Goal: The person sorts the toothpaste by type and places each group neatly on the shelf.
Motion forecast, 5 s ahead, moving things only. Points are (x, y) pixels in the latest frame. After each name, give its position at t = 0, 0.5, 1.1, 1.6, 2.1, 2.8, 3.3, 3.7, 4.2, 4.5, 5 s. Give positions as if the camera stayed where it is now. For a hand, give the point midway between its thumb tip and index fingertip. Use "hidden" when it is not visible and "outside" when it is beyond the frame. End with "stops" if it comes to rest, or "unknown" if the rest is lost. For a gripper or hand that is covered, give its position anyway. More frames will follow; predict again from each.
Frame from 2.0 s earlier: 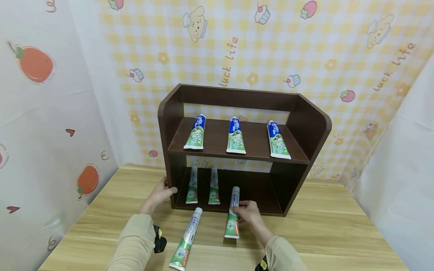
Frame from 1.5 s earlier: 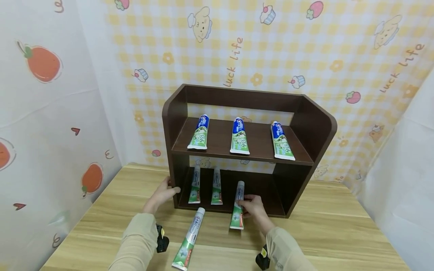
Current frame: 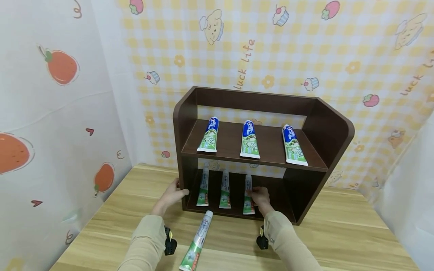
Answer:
green and silver toothpaste tube: (197, 242) (197, 242) (197, 242) (197, 242) (197, 242) (197, 242) (197, 242) (196, 243) (196, 242) (199, 244) (208, 245)
right hand: (247, 191) (248, 192) (249, 192) (253, 196) (249, 203) (214, 225) (203, 228) (196, 235) (197, 232) (199, 231) (208, 231)

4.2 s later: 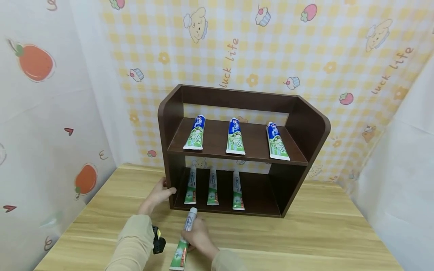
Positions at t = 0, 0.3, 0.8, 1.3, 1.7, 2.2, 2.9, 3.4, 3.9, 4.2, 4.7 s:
green and silver toothpaste tube: (184, 240) (187, 242) (196, 242) (212, 234) (220, 230) (231, 223) (244, 212) (253, 203) (257, 197) (260, 195) (261, 194)
right hand: (185, 230) (187, 229) (196, 228) (211, 222) (220, 218) (230, 212) (243, 204) (254, 196) (256, 190) stops

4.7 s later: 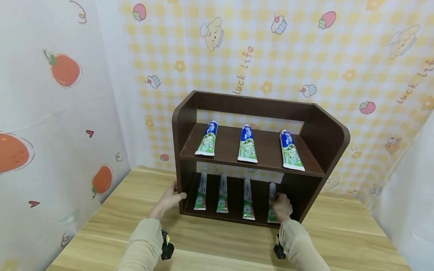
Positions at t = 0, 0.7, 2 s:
right hand: (271, 200) (273, 207) (274, 209)

